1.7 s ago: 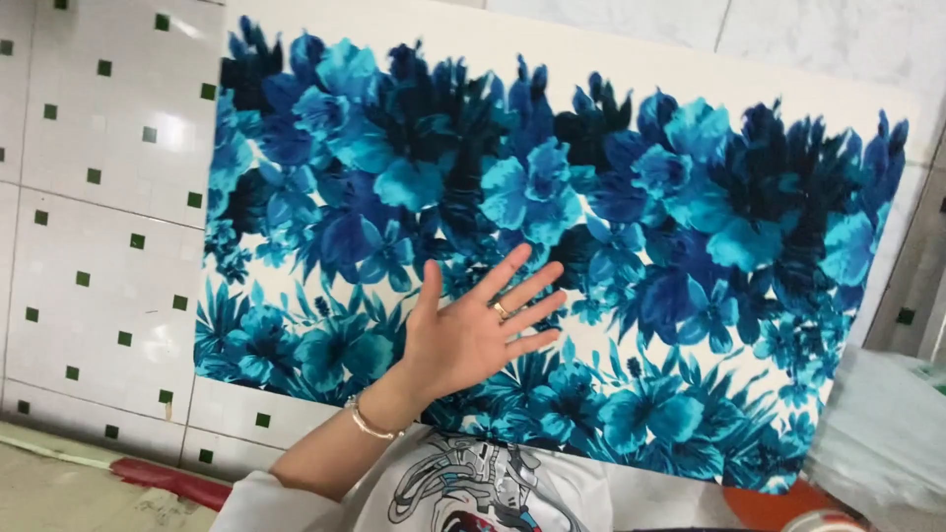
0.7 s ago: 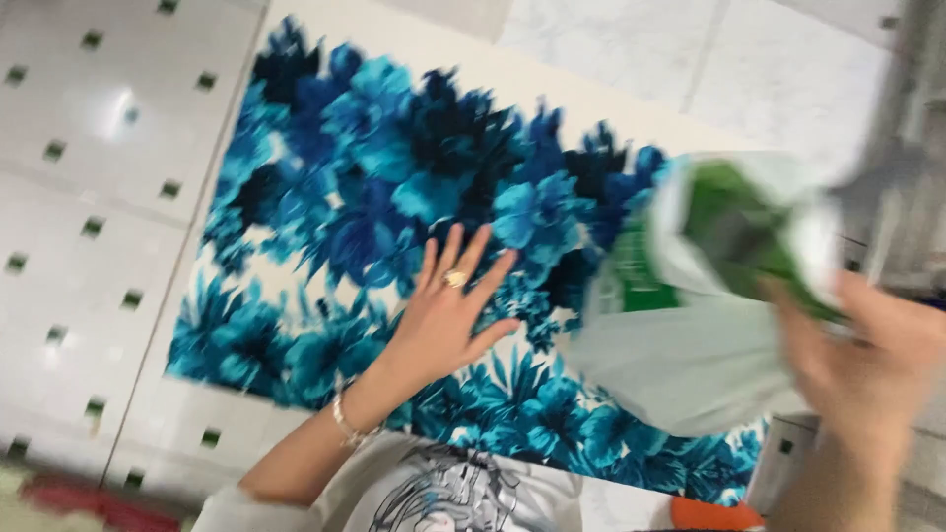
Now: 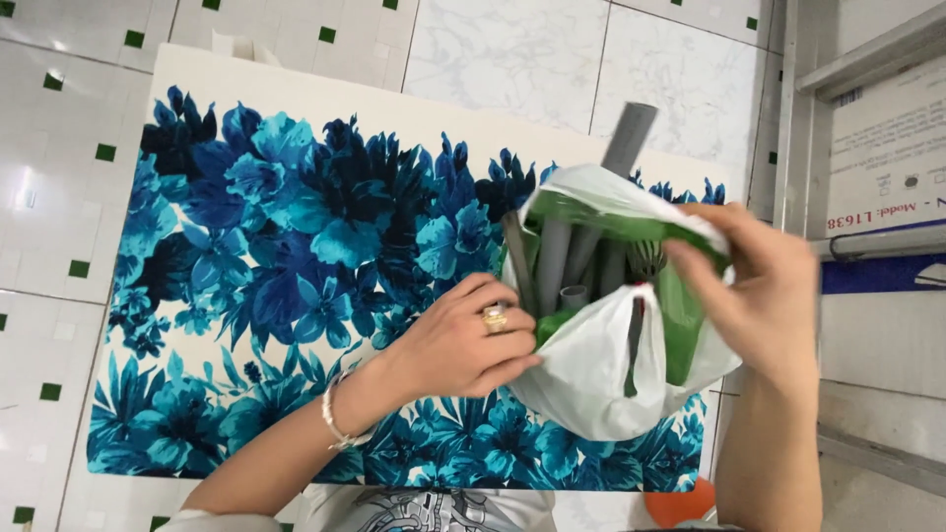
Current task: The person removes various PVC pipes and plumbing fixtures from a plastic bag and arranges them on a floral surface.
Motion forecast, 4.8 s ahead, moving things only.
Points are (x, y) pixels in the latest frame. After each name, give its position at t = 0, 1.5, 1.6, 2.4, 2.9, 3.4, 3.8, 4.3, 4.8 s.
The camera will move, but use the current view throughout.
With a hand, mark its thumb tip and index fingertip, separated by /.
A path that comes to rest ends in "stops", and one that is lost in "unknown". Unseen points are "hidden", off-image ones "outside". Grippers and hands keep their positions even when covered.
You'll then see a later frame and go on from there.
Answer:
white and green plastic bag: (621, 303) (587, 319) (590, 321) (566, 358) (610, 317) stops
pair of long grey PVC pipes: (609, 185) (574, 240) (584, 241) (655, 247) (310, 168) (472, 203) (427, 307) (443, 271) (433, 247)
bunch of short grey pipes with blue tap: (591, 288) (591, 288) (591, 288) hidden hidden (609, 308) (651, 344) (722, 365) (583, 374)
left hand: (542, 360)/(524, 351) (541, 268)/(548, 243) (558, 281)/(566, 211) (669, 302)/(656, 172) (405, 45)/outside (467, 240)/(460, 152) (442, 277)/(422, 197) (422, 322)/(418, 270) (424, 325)/(399, 238)
right hand: (667, 250)/(672, 220) (572, 211)/(606, 123) (586, 206)/(624, 131) (818, 220)/(701, 200) (597, 366)/(614, 262) (587, 378)/(639, 293) (602, 373)/(645, 313) (674, 353)/(714, 318) (584, 348)/(562, 345)

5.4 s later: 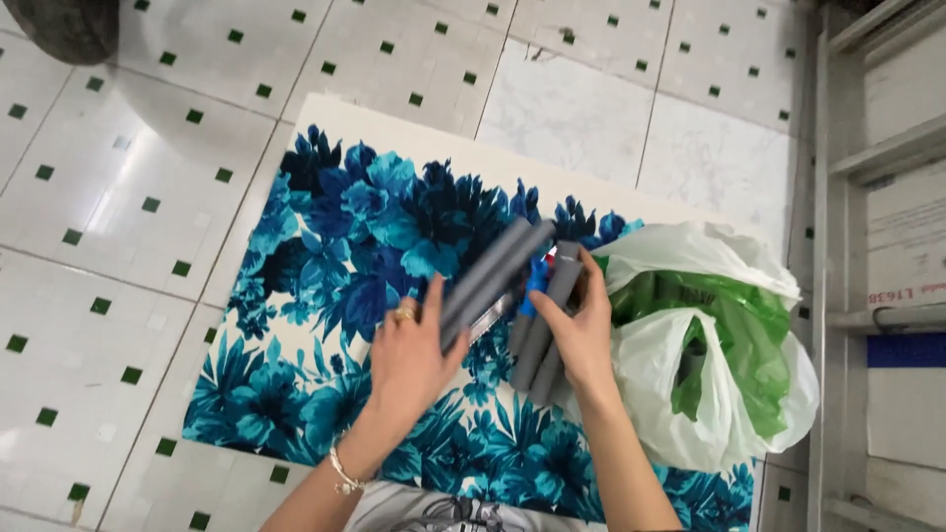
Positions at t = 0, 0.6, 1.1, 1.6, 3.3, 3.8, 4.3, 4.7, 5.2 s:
white and green plastic bag: (695, 340) (695, 340) (695, 341) (689, 328) (685, 317) (685, 317) (685, 317) (645, 306) (653, 291)
pair of long grey PVC pipes: (480, 288) (478, 289) (471, 257) stops
bunch of short grey pipes with blue tap: (544, 318) (520, 335) (530, 296) stops
bundle of grey PVC pipes: hidden hidden (684, 317) (684, 317) (684, 317) (684, 317) (684, 317) (645, 322) (665, 306)
left hand: (463, 337)/(435, 279) (478, 342)/(465, 292) (549, 409)/(569, 368) (606, 450)/(609, 428) unknown
right hand: (530, 295)/(582, 248) (501, 376)/(528, 307) (611, 501)/(575, 480) (617, 347)/(681, 289) unknown

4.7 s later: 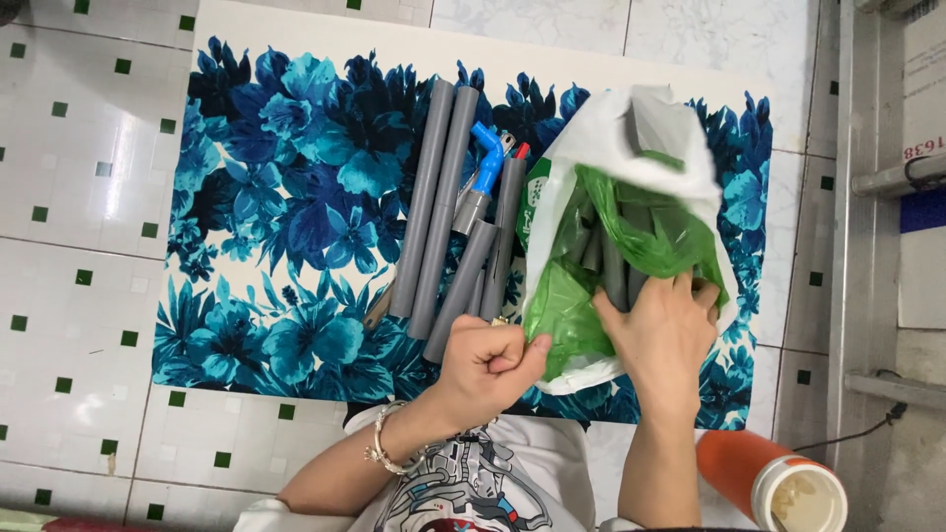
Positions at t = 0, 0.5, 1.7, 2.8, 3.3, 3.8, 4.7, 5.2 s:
white and green plastic bag: (628, 236) (641, 217) (638, 222) (629, 224) (629, 224) (629, 224) (629, 224) (659, 259)
bundle of grey PVC pipes: (621, 259) (641, 237) (638, 266) (592, 336) (327, 315) (299, 267) (428, 204) (409, 249)
blue-grey coupling and frayed-end pipe: hidden hidden hidden (647, 258) hidden hidden (676, 336) (644, 327)
left hand: (549, 341)/(487, 375) (625, 385)/(616, 338) (623, 368)/(632, 342) (588, 376)/(606, 316) (405, 322)/(402, 280) (355, 285)/(302, 213) (461, 269)/(448, 218) (632, 388)/(643, 371)
right hand: (606, 298)/(658, 263) (617, 275)/(664, 259) (635, 291)/(666, 211) (534, 452)/(577, 351) (401, 404)/(405, 319) (384, 272)/(383, 229) (700, 320)/(682, 286) (645, 355)/(678, 299)

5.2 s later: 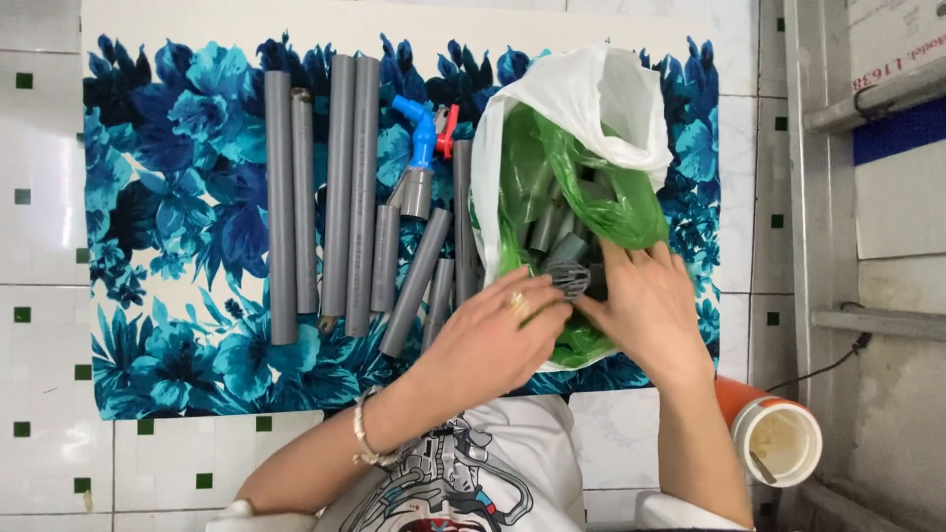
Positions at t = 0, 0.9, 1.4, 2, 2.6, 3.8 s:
white and green plastic bag: (569, 199) (581, 216) (581, 216) (581, 216) (587, 216) (589, 225)
blue-grey coupling and frayed-end pipe: (566, 269) (677, 257) (452, 256) (302, 230) stops
left hand: (555, 328)/(565, 311) (589, 308)/(576, 216) (449, 298)/(430, 210) (336, 260)/(253, 184) (332, 249)/(262, 193) (233, 319)/(348, 275)
right hand: (570, 296)/(597, 238) (659, 285)/(673, 240) (428, 296)/(472, 281) (522, 276)/(507, 260) (633, 214)/(626, 192) (554, 263)/(592, 214)

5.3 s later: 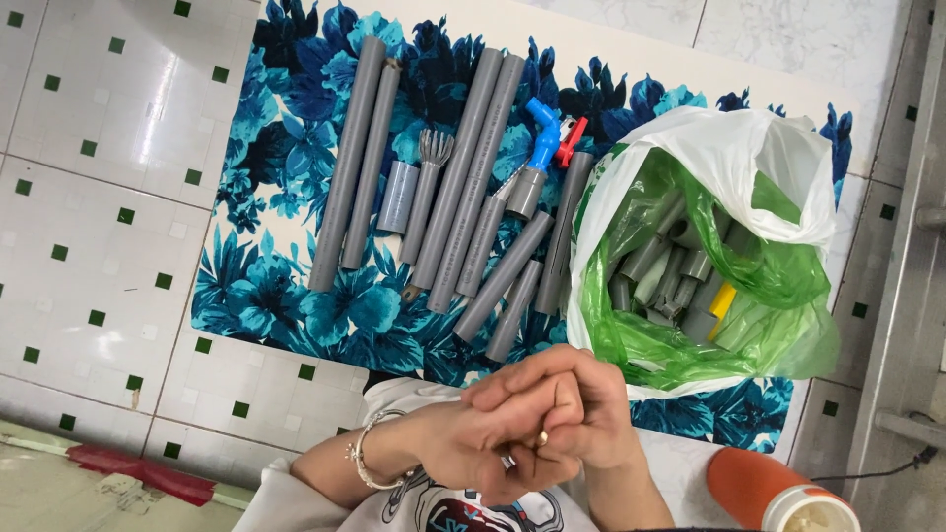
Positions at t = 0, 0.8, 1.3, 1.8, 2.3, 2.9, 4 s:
white and green plastic bag: (702, 251) (701, 250) (678, 243) (675, 242) (696, 249) stops
grey PVC tee fitting: hidden hidden (676, 328) (679, 325) (679, 342) (395, 236) (334, 208)
left hand: (522, 466)/(543, 440) (649, 423)/(662, 379) (603, 374)/(604, 338) (608, 386)/(608, 344) (627, 376)/(622, 289) (397, 237)/(380, 198) (363, 198)/(341, 163)
right hand: (549, 433)/(513, 381) (656, 360)/(645, 332) (718, 334)/(713, 324) (691, 332)/(705, 334) (720, 354)/(721, 351) (685, 290)/(684, 269) (739, 266)/(706, 269)

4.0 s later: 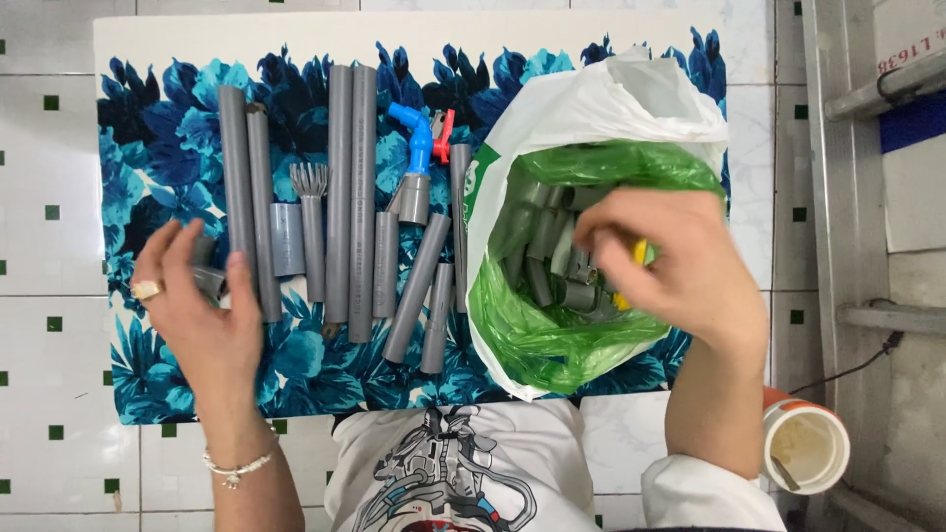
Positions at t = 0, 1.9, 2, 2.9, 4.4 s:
white and green plastic bag: (591, 229) (591, 229) (591, 229) (581, 189) (568, 203)
right hand: (603, 228)/(578, 238) (543, 483)/(542, 490) (587, 420)/(579, 420) (537, 213)/(543, 185) (532, 295)/(524, 283)

